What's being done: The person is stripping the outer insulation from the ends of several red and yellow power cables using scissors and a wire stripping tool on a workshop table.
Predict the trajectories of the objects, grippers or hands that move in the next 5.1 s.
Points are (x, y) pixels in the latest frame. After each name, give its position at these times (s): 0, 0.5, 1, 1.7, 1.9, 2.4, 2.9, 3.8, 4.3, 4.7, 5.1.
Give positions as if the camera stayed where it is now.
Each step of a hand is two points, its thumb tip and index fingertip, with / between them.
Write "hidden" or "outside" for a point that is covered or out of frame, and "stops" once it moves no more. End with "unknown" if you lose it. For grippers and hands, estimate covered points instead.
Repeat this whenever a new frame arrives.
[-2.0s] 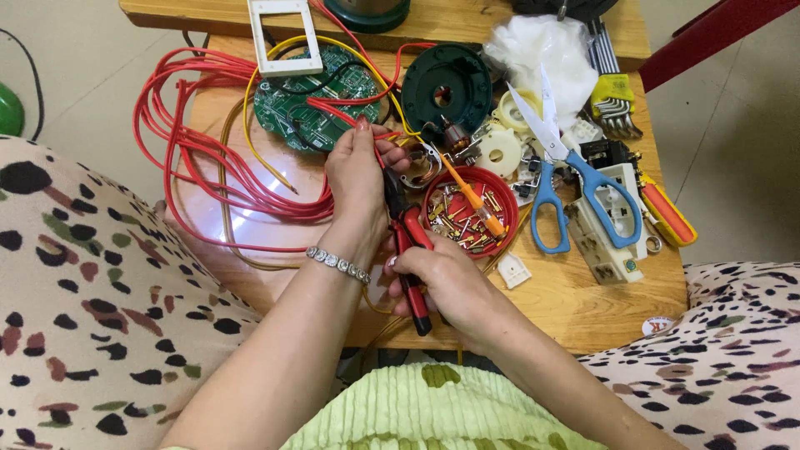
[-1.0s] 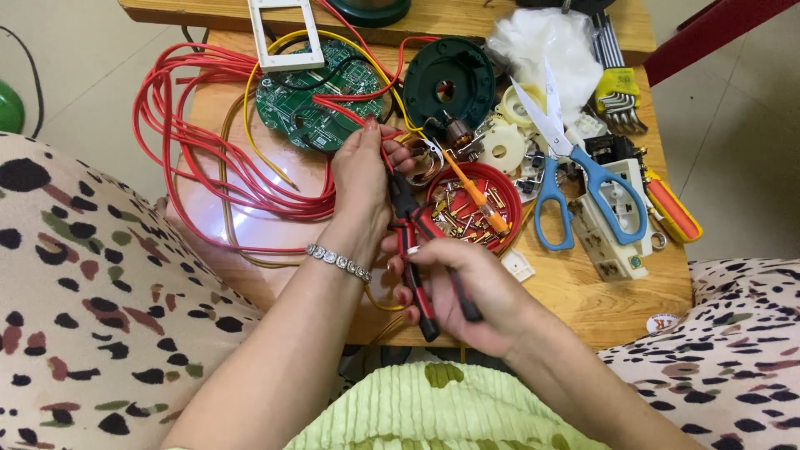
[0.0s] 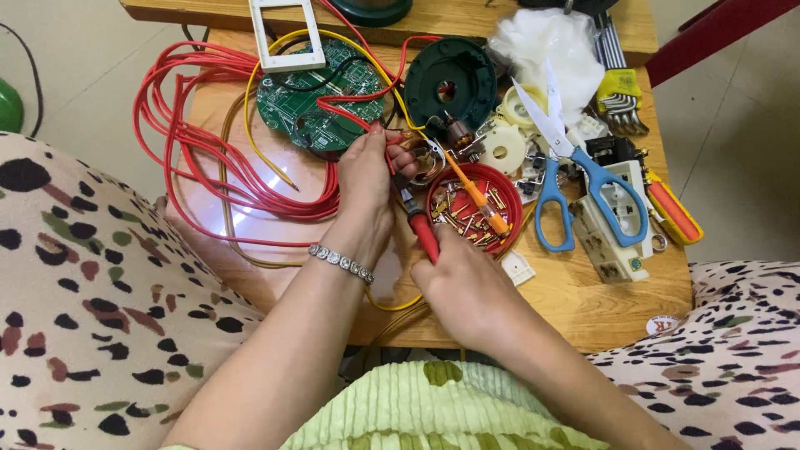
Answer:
red and black cutting pliers: (419, 224) (421, 234) (420, 227) (450, 198) (455, 196) (451, 197) (451, 195) (446, 194) (440, 194) (434, 199) (426, 207)
red power cable: (349, 114) (349, 113) (349, 112) (364, 93) (357, 89) (366, 110) (368, 116) (368, 131) (364, 130) (356, 107) (349, 98)
left hand: (373, 127)/(394, 135) (376, 126)/(397, 135) (375, 125)/(398, 136) (407, 106)/(416, 105) (392, 97)/(400, 101) (417, 114)/(419, 125) (426, 115)/(423, 133) (415, 117)/(414, 136) (404, 119)/(409, 131) (377, 101)/(402, 111) (371, 89)/(395, 106)
right hand: (422, 263)/(430, 247) (421, 244)/(409, 239) (427, 267)/(439, 246) (439, 231)/(431, 226) (446, 226)/(432, 217) (440, 222)/(425, 220) (428, 225)/(423, 213) (428, 214)/(421, 210) (435, 215)/(423, 214) (429, 224)/(414, 221) (423, 237)/(404, 231)

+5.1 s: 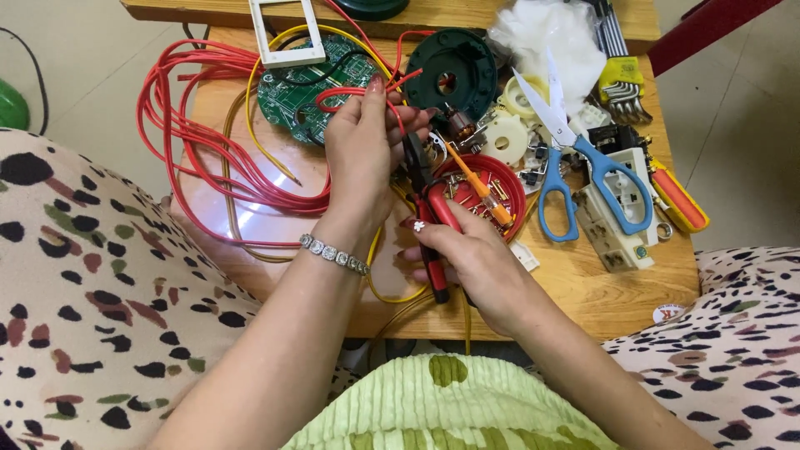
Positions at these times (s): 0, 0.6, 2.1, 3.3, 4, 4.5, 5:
red power cable: (350, 93) (355, 105) (355, 105) (358, 107) (351, 114) (353, 100) (348, 108)
left hand: (372, 83)/(397, 100) (383, 101)/(406, 113) (382, 111)/(400, 112) (391, 110)/(408, 118) (375, 112)/(392, 115) (376, 102)/(397, 103) (369, 110)/(390, 111)
right hand: (427, 231)/(408, 226) (420, 226)/(413, 223) (424, 234)/(416, 239) (443, 247)/(453, 218) (420, 250)/(411, 253) (419, 251)/(417, 256) (418, 256)/(416, 260)

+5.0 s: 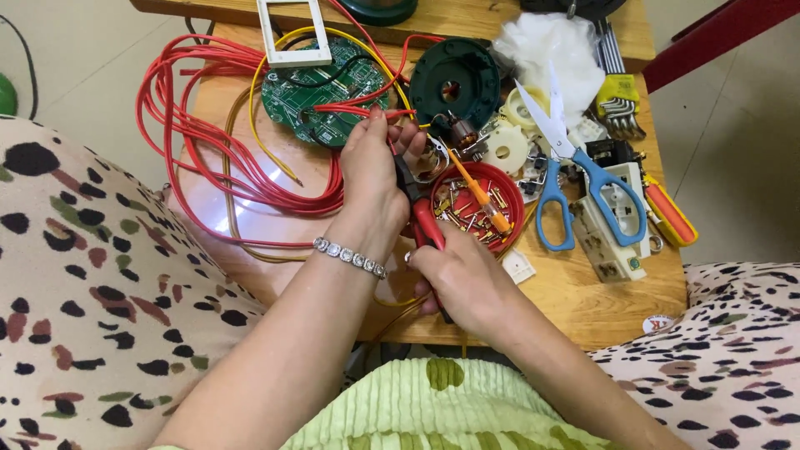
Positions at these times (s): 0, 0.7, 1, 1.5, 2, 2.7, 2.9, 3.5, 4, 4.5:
red and black cutting pliers: (422, 216) (420, 220) (411, 260) (453, 240) (461, 239) (483, 226) (493, 219) (483, 218) (460, 203) (467, 175)
red power cable: (348, 109) (343, 115) (284, 84) (347, 96) (350, 107) (348, 109) (348, 111) (348, 110) (357, 110) (361, 102)
left hand: (369, 111)/(390, 113) (363, 115)/(381, 118) (296, 79)/(316, 85) (383, 97)/(394, 109) (390, 108)/(401, 119) (389, 110)/(401, 120) (389, 109)/(401, 121) (388, 109)/(400, 119) (402, 113)/(406, 112) (407, 101)/(407, 111)
right hand: (414, 257)/(411, 262) (409, 263)/(408, 259) (411, 296)/(398, 304) (443, 266)/(416, 250) (449, 258)/(425, 247) (476, 237)/(444, 233) (489, 227)/(455, 215) (499, 214)/(443, 201) (454, 234)/(426, 227) (453, 210)/(436, 208)

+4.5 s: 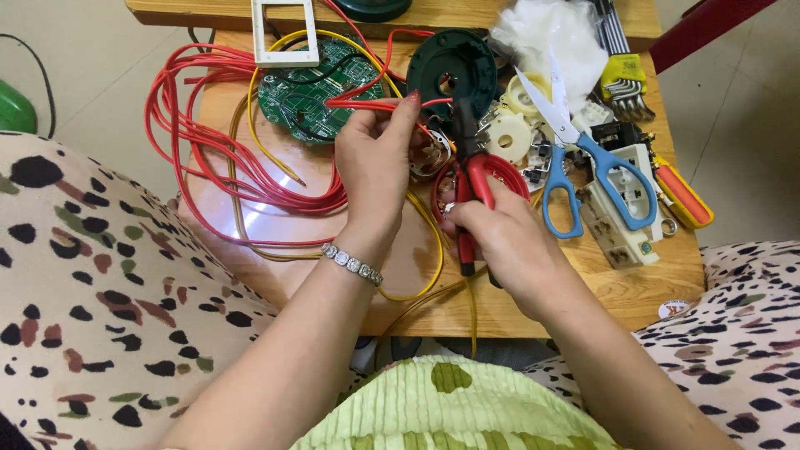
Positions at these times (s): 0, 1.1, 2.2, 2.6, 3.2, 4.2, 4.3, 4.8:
red and black cutting pliers: (474, 172) (472, 165) (470, 167) (470, 169) (483, 161) (488, 160) (491, 162) (485, 158)
red power cable: (364, 105) (382, 113) (381, 111) (383, 113) (390, 118) (440, 126) (443, 127) (449, 107)
left hand: (410, 101)/(411, 111) (438, 113)/(434, 124) (442, 114)/(439, 117) (441, 119)/(437, 119) (444, 105)/(447, 159) (452, 137)/(454, 124) (452, 138)/(459, 127) (448, 115)/(448, 110)
right hand: (461, 209)/(445, 207) (449, 208)/(443, 203) (454, 207)/(448, 201) (452, 206)/(447, 208) (462, 202)/(453, 194) (489, 194)/(467, 175) (496, 190)/(468, 181) (485, 191)/(463, 176)

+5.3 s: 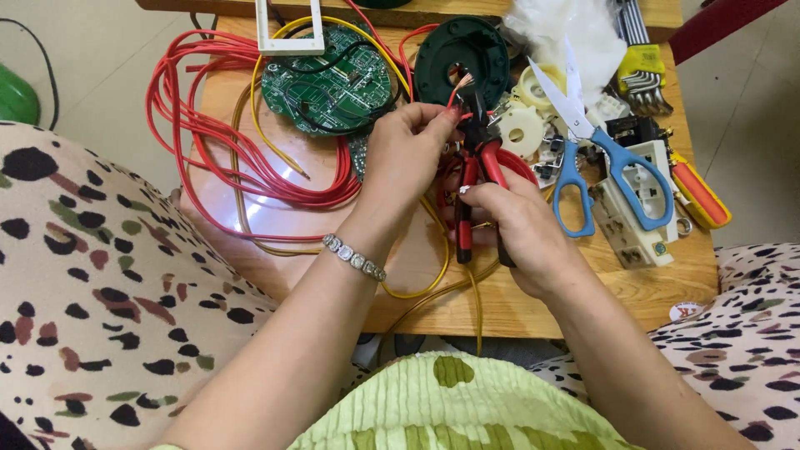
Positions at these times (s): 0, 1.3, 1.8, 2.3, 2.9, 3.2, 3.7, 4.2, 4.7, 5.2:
red and black cutting pliers: (481, 160) (476, 166) (473, 171) (482, 166) (476, 166) (477, 168) (485, 166) (485, 170) (489, 184) (477, 171)
red power cable: (450, 103) (448, 106) (448, 111) (450, 106) (440, 103) (444, 106) (449, 115) (450, 126) (463, 144) (445, 116)
left hand: (453, 120)/(459, 122) (443, 116)/(448, 128) (441, 120)/(447, 136) (448, 122)/(455, 123) (448, 118)/(450, 126) (451, 123)/(455, 134) (450, 131)/(460, 131) (451, 135)/(455, 131) (457, 142)/(455, 147) (446, 133)/(447, 132)
right hand: (470, 196)/(462, 186) (459, 198)/(453, 197) (459, 205)/(449, 204) (462, 194)/(453, 197) (461, 199)/(453, 199) (460, 200)/(452, 201) (466, 193)/(459, 195) (476, 197)/(464, 201) (478, 203)/(468, 205) (465, 198)/(455, 196)

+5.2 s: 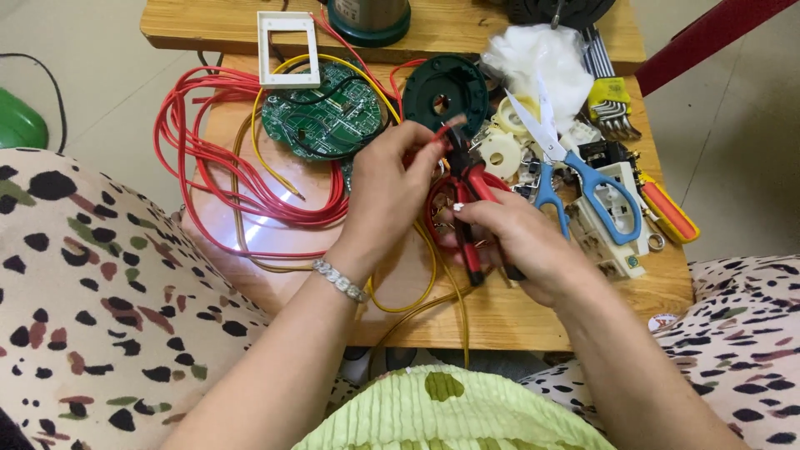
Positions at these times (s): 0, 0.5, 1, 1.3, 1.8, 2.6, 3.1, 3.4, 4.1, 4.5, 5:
red and black cutting pliers: (469, 186) (461, 187) (460, 190) (464, 188) (468, 188) (471, 190) (479, 184) (483, 189) (471, 189) (472, 170) (480, 171)
red power cable: (438, 135) (424, 136) (425, 136) (428, 129) (430, 123) (435, 140) (448, 138) (442, 159) (440, 144) (433, 137) (432, 160)
left hand: (438, 151)/(440, 150) (429, 149)/(432, 159) (432, 147)/(440, 162) (434, 145)/(443, 159) (428, 143)/(437, 153) (444, 144)/(434, 146) (456, 146)/(440, 145) (431, 155)/(442, 175) (433, 144)/(434, 146) (434, 152)/(444, 134) (441, 124)/(454, 150)
right hand: (458, 212)/(449, 210) (446, 216)/(443, 220) (447, 215)/(438, 218) (451, 211)/(443, 212) (461, 206)/(445, 195) (462, 214)/(452, 213) (462, 207)/(456, 206) (475, 225)/(461, 214) (458, 214)/(449, 208) (456, 216)/(456, 215) (462, 212)/(457, 207)

